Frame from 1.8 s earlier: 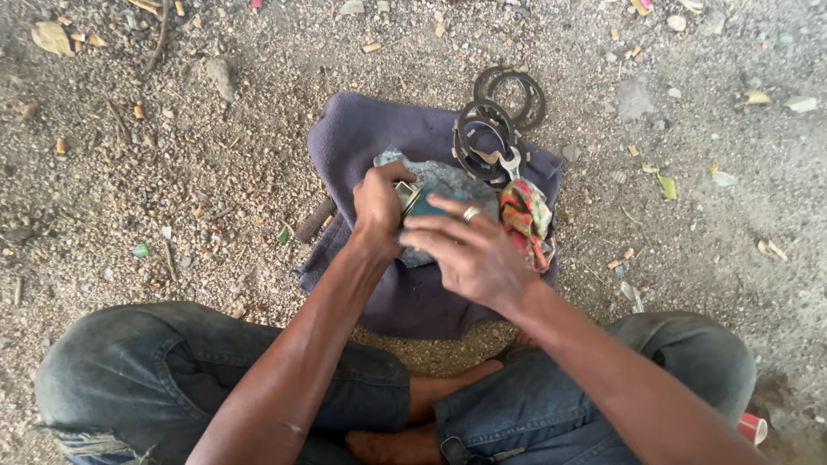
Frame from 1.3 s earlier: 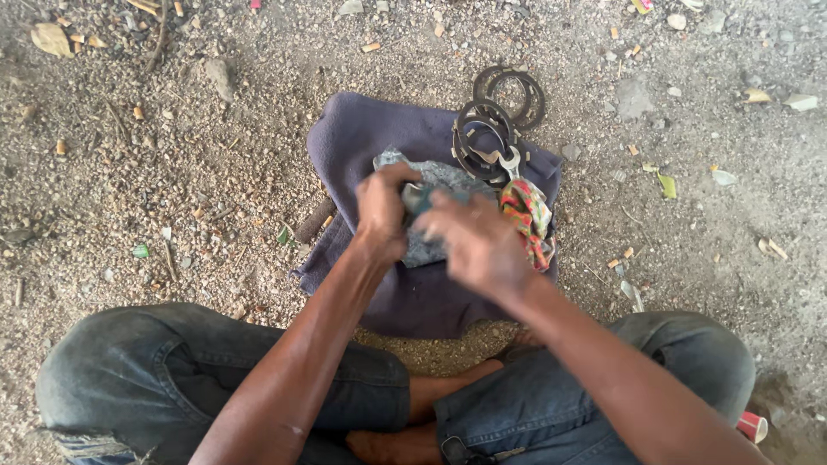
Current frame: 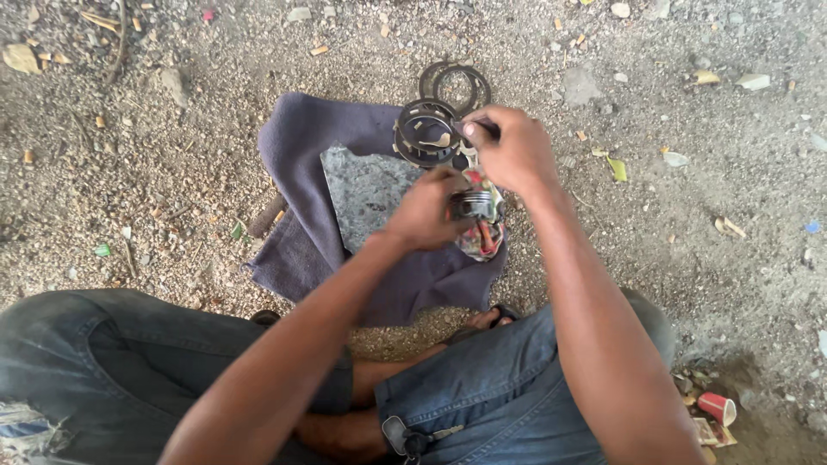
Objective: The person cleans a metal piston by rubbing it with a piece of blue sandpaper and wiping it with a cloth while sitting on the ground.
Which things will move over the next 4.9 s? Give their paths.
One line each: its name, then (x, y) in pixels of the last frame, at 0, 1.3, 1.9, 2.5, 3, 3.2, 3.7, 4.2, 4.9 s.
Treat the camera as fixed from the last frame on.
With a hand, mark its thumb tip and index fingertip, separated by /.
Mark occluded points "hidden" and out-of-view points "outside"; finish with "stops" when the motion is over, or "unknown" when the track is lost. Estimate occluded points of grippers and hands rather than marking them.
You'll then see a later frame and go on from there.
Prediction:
metal piston: (472, 204) (380, 183) (372, 183) (369, 175) (373, 181) (375, 183) (376, 177) (376, 171) (382, 184)
blue sandpaper: (481, 130) (404, 159) (402, 166) (387, 188) (388, 175) (395, 171) (406, 168) (438, 148) (402, 187)
left hand: (471, 225)/(470, 187) (373, 152)/(390, 152) (365, 158)/(381, 147) (362, 156)/(382, 144) (363, 161)/(382, 148) (367, 162)/(388, 148) (364, 156)/(383, 143) (360, 143)/(381, 134) (383, 164)/(388, 155)
right hand: (468, 132)/(470, 124) (404, 181)/(393, 164) (404, 194)/(383, 175) (412, 208)/(380, 200) (402, 187)/(385, 180) (413, 178)/(390, 179) (419, 185)/(393, 186) (444, 157)/(435, 140) (416, 208)/(381, 191)

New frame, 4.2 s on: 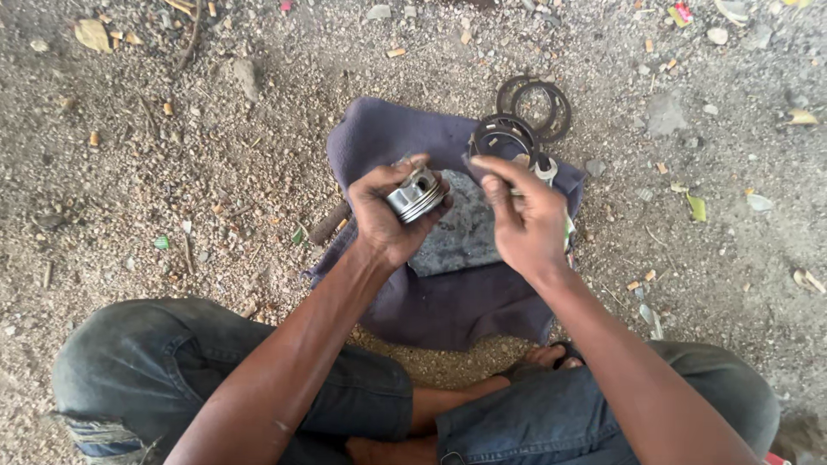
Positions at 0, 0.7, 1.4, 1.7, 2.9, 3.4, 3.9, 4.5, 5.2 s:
blue sandpaper: (481, 173) (445, 215) (444, 190) (438, 213) (466, 188) (451, 208) (450, 214) (457, 214) (467, 211)
left hand: (402, 167)/(423, 157) (420, 187)/(425, 176) (412, 190)/(422, 179) (414, 186)/(426, 175) (423, 183)/(430, 176) (422, 180)/(428, 174) (419, 179)/(425, 171) (426, 181)/(427, 167) (423, 181)/(430, 165)
right hand: (486, 183)/(478, 166) (456, 235)/(424, 219) (469, 215)/(434, 194) (456, 231)/(423, 218) (475, 201)/(443, 186) (466, 226)/(431, 215) (470, 227)/(434, 220) (473, 229)/(436, 220) (469, 216)/(438, 212)

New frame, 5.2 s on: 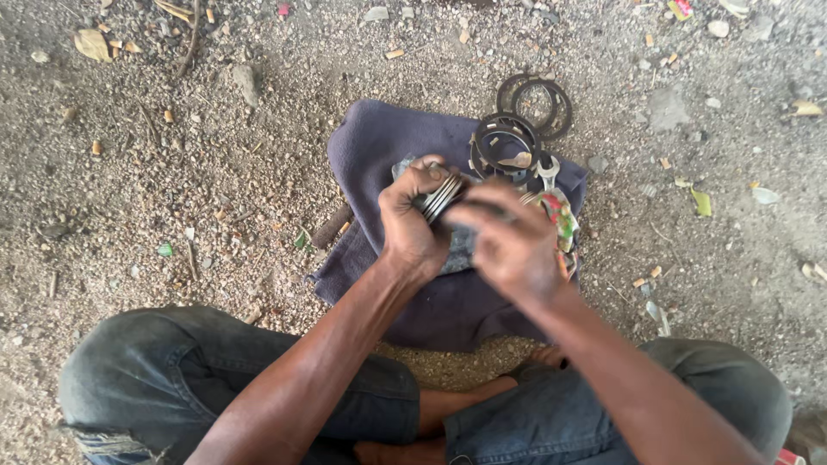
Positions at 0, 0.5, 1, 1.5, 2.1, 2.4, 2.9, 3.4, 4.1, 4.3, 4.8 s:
metal piston: (441, 199) (440, 198) (441, 194) (443, 192) (449, 202) (456, 231) (460, 228) (453, 228) stops
blue sandpaper: (479, 209) (480, 197) (467, 211) (514, 171) (541, 191) (529, 218) (503, 231) (490, 237) (493, 244) stops
left hand: (433, 179)/(440, 162) (439, 176)/(442, 168) (439, 175)/(441, 161) (436, 168)/(438, 161) (466, 215)/(442, 186) (486, 271)/(459, 207) (479, 266)/(460, 208) (466, 262)/(455, 212) (468, 277)/(454, 222) stops
right hand: (481, 214)/(449, 211) (492, 204)/(454, 194) (483, 222)/(451, 219) (492, 185)/(490, 170) (534, 202)/(511, 191) (519, 231)/(526, 183) (488, 213)/(484, 211) (469, 218)/(488, 221) (471, 222)/(489, 229) (472, 229)/(483, 231) (474, 229)/(482, 230)

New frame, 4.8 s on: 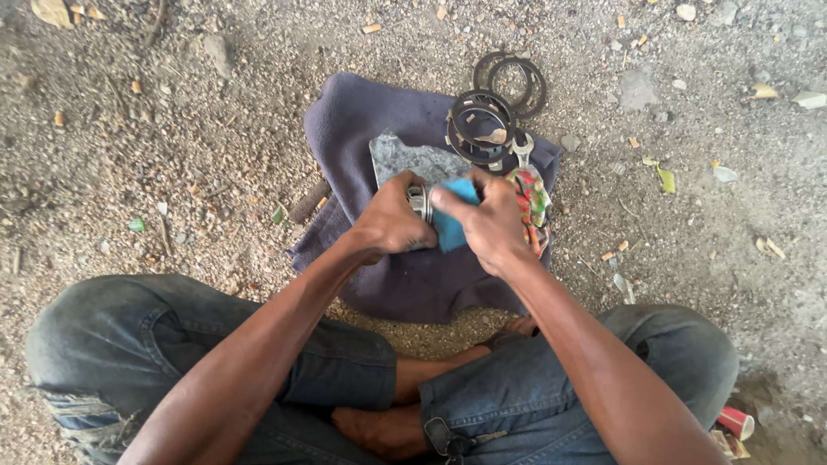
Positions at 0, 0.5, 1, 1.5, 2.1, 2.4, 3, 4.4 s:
left hand: (431, 241)/(424, 193) (431, 246)/(429, 201) (433, 247)/(428, 203) (432, 236)/(429, 185) (441, 245)/(427, 193) (440, 245)/(431, 189) (439, 240)/(425, 196) (436, 222)/(425, 151)
right hand: (438, 196)/(446, 197) (437, 192)/(444, 190) (437, 197)/(445, 197) (451, 184)/(454, 179) (446, 192)/(458, 195) (448, 194)/(458, 194) (439, 199)/(456, 205) (441, 184)/(444, 188)

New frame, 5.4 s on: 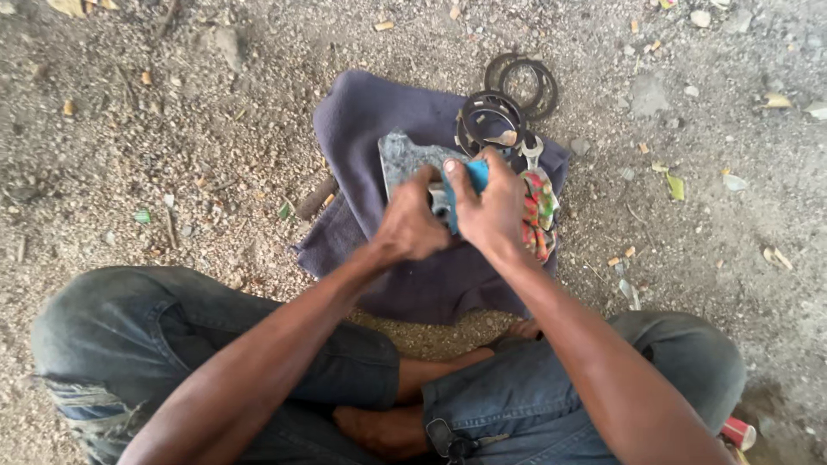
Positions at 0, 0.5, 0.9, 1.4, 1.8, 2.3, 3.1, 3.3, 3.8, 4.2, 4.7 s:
metal piston: (441, 204) (442, 210) (442, 208) (449, 210) (453, 212) (443, 206) (445, 205) (435, 193) (440, 199) (434, 191) (440, 186)
blue sandpaper: (468, 185) (472, 184) (476, 182) (482, 180) (484, 169) (477, 178) (479, 185) (470, 201) (473, 181) (471, 193) (482, 185)
left hand: (450, 221)/(445, 175) (456, 245)/(440, 188) (463, 236)/(445, 174) (453, 233)/(444, 185) (453, 238)/(447, 187) (459, 225)/(442, 177) (455, 242)/(445, 190) (449, 225)/(437, 175) (451, 237)/(438, 178) (453, 230)/(442, 175) (455, 227)/(443, 167)
right hand: (451, 164)/(472, 178) (451, 160)/(472, 181) (458, 158)/(473, 172) (461, 160)/(483, 176) (467, 153)/(486, 167) (460, 160)/(479, 171) (456, 163)/(481, 180) (449, 178)/(475, 191) (449, 170)/(472, 186) (451, 169)/(477, 181) (467, 159)/(488, 173)

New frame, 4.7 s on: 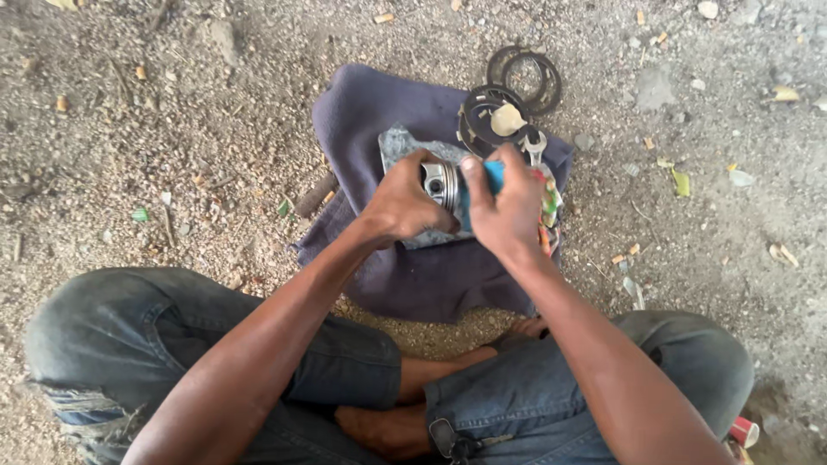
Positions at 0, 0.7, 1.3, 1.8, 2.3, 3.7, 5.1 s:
metal piston: (439, 185) (436, 189) (443, 203) (433, 183) (432, 184) (436, 187) (469, 219)
blue sandpaper: (482, 185) (476, 189) (480, 185) (470, 200) (467, 194) (482, 193) (515, 147)
left hand: (454, 226)/(443, 166) (444, 215)/(436, 166) (451, 226)/(448, 173) (441, 204)/(439, 157) (444, 204)/(439, 163) (450, 211)/(442, 157) (461, 242)/(479, 190)
right hand: (467, 158)/(488, 172) (458, 162)/(480, 181) (462, 161)/(483, 176) (452, 172)/(473, 185) (453, 169)/(473, 182) (467, 169)/(480, 178) (503, 125)/(511, 127)

